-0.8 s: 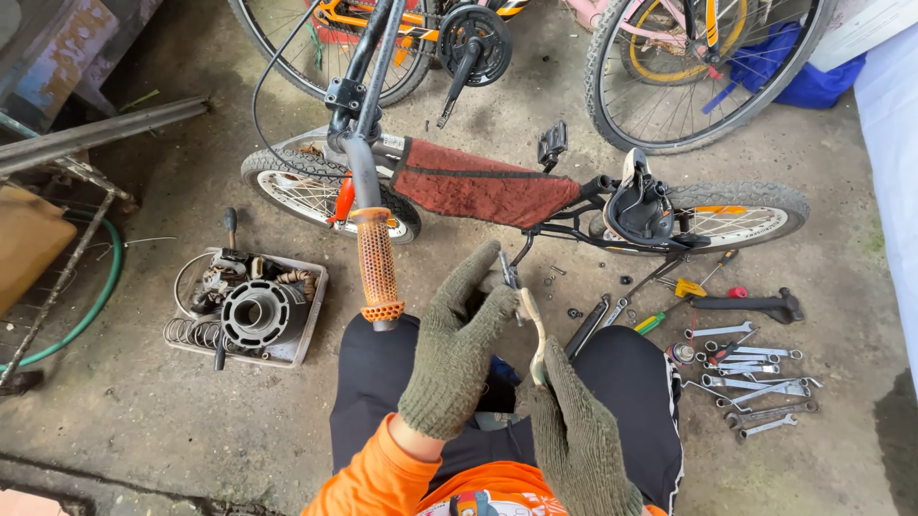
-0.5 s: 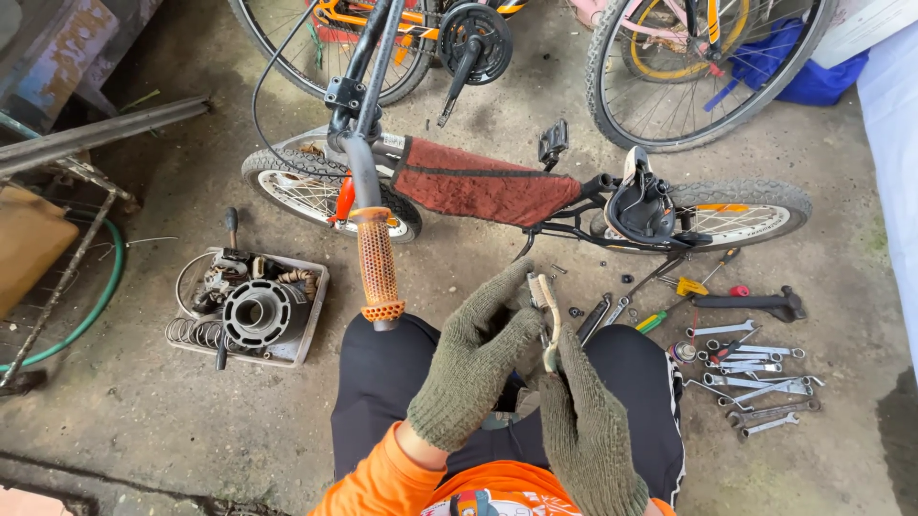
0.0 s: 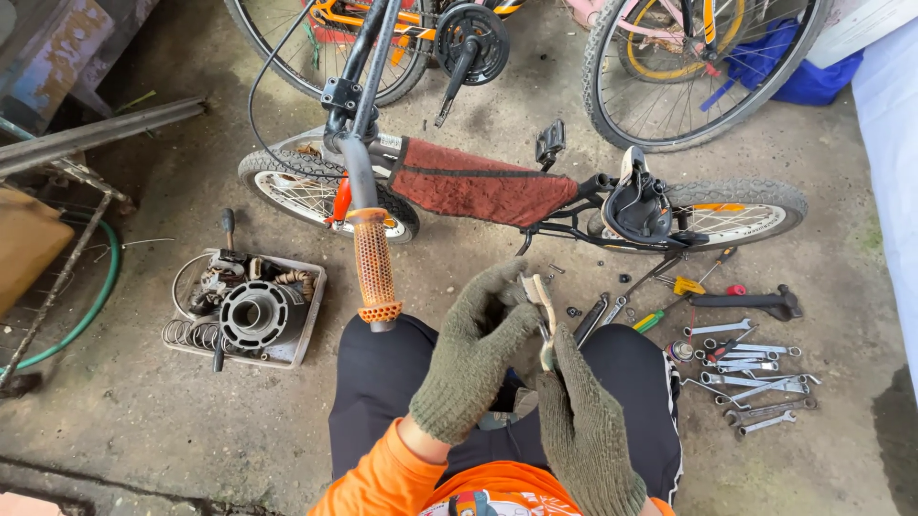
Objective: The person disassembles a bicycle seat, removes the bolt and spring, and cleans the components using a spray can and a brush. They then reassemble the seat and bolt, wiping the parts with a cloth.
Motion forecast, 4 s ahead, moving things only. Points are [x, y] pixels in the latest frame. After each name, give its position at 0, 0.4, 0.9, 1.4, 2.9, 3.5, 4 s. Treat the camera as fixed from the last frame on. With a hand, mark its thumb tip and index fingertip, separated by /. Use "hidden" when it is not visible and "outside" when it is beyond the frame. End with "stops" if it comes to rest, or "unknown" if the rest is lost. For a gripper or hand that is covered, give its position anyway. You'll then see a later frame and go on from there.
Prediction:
cream-colored toothbrush: [549, 321] [547, 326] [545, 329] [559, 330] [528, 339] [523, 335] [541, 338]
small metal seat bolt with clamp: [528, 300] [527, 297] [523, 296] [540, 291] [486, 278] [489, 275] [515, 286]
left hand: [530, 323]/[526, 269] [526, 325]/[522, 271] [524, 319]/[521, 269] [543, 314]/[538, 263] [489, 295]/[476, 255] [493, 297]/[481, 254] [524, 311]/[511, 265]
right hand: [547, 387]/[563, 335] [545, 394]/[558, 337] [548, 400]/[557, 345] [557, 396]/[570, 344] [525, 406]/[537, 350] [522, 405]/[536, 350] [533, 405]/[548, 347]

